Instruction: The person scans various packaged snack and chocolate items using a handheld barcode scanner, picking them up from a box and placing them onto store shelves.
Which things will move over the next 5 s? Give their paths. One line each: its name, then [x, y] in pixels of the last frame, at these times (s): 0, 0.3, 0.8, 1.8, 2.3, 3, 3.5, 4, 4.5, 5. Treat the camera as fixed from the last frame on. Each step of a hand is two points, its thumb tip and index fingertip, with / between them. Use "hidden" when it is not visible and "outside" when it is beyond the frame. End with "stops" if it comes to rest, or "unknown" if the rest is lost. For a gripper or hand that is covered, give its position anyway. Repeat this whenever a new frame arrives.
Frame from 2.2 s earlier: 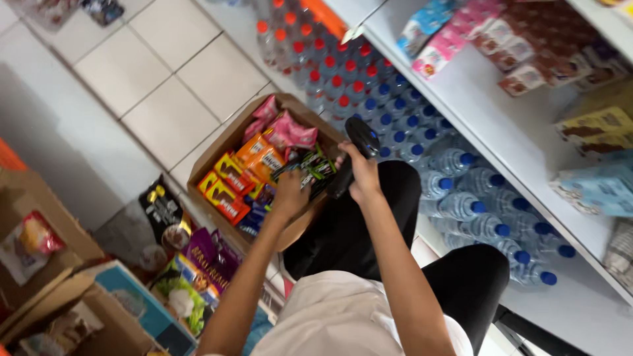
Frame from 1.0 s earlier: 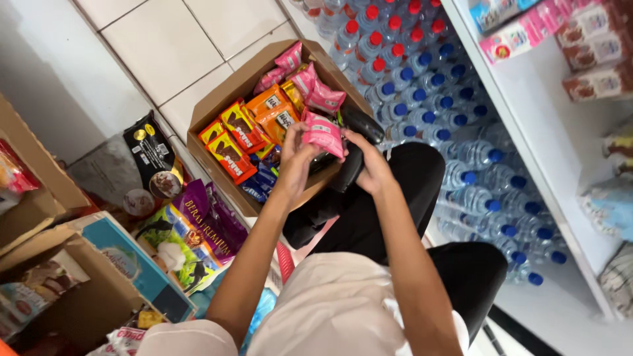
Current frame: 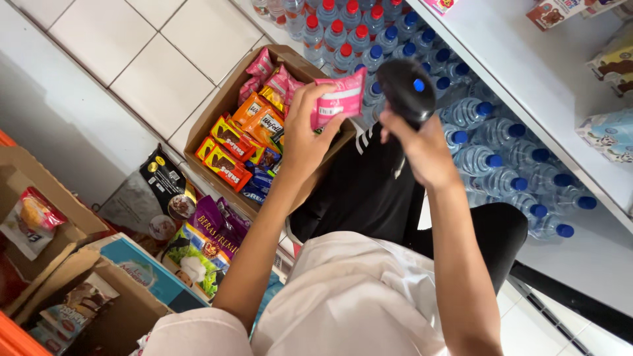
black handheld barcode scanner: [405, 92] [365, 148] [360, 150] hidden hidden outside [351, 112] [352, 135] [323, 157] [335, 155]
pink snack packet: [337, 99] [344, 82] [348, 78] hidden outside hidden hidden hidden hidden hidden
pink snack packet: [293, 92] [293, 92] [293, 92] [293, 92] [293, 92] [293, 92] [293, 92] [293, 92] [306, 129] [306, 130]
left hand: [345, 115]/[332, 88] [353, 100]/[338, 73] [352, 98]/[336, 73] unknown
right hand: [381, 117]/[384, 103] [347, 168]/[349, 165] [343, 169]/[350, 165] outside unknown

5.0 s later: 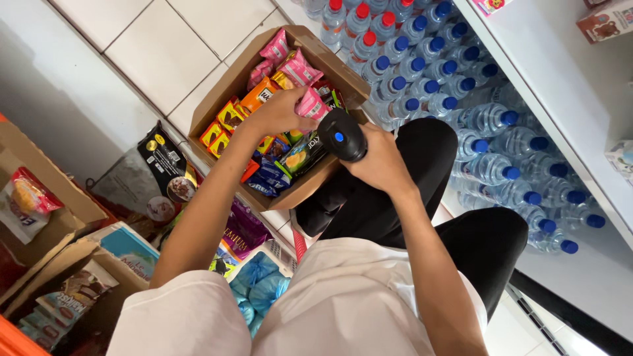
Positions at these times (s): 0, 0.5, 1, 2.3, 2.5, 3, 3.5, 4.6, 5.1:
black handheld barcode scanner: [342, 135] [366, 125] [454, 85] [511, 14] [402, 55] [352, 108] [351, 114] [339, 120] [362, 101]
pink snack packet: [300, 69] [300, 69] [300, 69] [300, 69] [300, 69] [300, 69] [293, 68] [297, 97] [306, 95]
left hand: [314, 127]/[309, 92] [343, 164]/[351, 128] [411, 115]/[411, 66] unknown
right hand: [340, 154]/[346, 137] [363, 154]/[366, 124] [429, 116]/[459, 74] [458, 40]/[462, 35] [374, 77]/[375, 78] [336, 124]/[339, 121] [336, 129]/[339, 126] [326, 134]/[325, 135] [336, 112]/[344, 111]

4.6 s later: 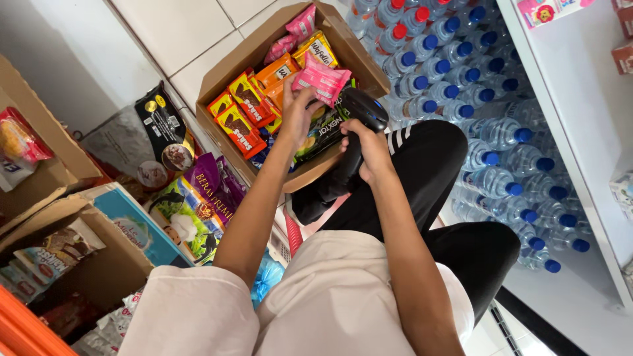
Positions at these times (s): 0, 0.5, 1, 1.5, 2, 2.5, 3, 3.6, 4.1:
black handheld barcode scanner: [362, 112] [392, 96] outside outside outside outside [381, 20] [338, 125] [345, 121]
pink snack packet: [321, 80] [333, 79] outside hidden hidden hidden hidden hidden hidden
pink snack packet: [302, 22] [302, 22] [302, 22] [302, 22] [302, 22] [302, 22] [302, 22] [302, 22] [294, 59]
left hand: [311, 88]/[302, 73] [319, 93]/[308, 60] unknown
right hand: [347, 123]/[344, 125] [364, 102]/[370, 102] outside outside outside outside [357, 58]/[370, 42] [328, 144]/[331, 141] [333, 140]/[335, 135]

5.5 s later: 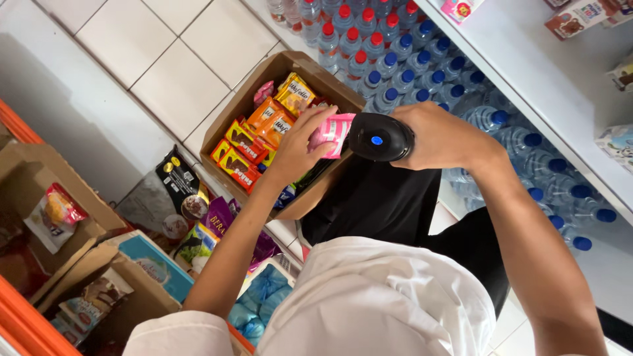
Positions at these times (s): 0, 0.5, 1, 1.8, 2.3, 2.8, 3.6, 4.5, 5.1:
black handheld barcode scanner: [380, 137] [442, 31] hidden outside [400, 33] [332, 136] [336, 144] [340, 140] [379, 170]
pink snack packet: [331, 134] [375, 43] hidden hidden hidden hidden hidden hidden hidden
pink snack packet: [263, 93] [263, 93] [263, 93] [263, 93] [263, 93] [263, 93] [263, 93] [268, 116] [338, 135]
left hand: [332, 146]/[333, 108] [372, 56]/[379, 3] unknown
right hand: [397, 161]/[387, 138] [399, 61]/[416, 25] outside outside [369, 59]/[379, 52] [317, 147]/[324, 144] [324, 156]/[333, 148] [325, 157]/[330, 151] [406, 183]/[391, 156]

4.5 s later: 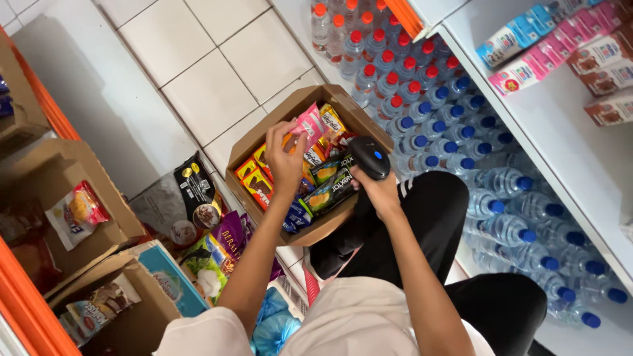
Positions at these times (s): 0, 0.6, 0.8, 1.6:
black handheld barcode scanner: [369, 158] [407, 186] [420, 189] [491, 168]
pink snack packet: [308, 127] [390, 162] [408, 168] [474, 194]
left hand: [306, 135]/[297, 123] [363, 156]/[366, 138] [375, 159]/[380, 141] [438, 187]/[441, 150]
right hand: [352, 172]/[358, 167] [431, 202]/[420, 175] [444, 208]/[435, 181] [456, 182]/[463, 157]

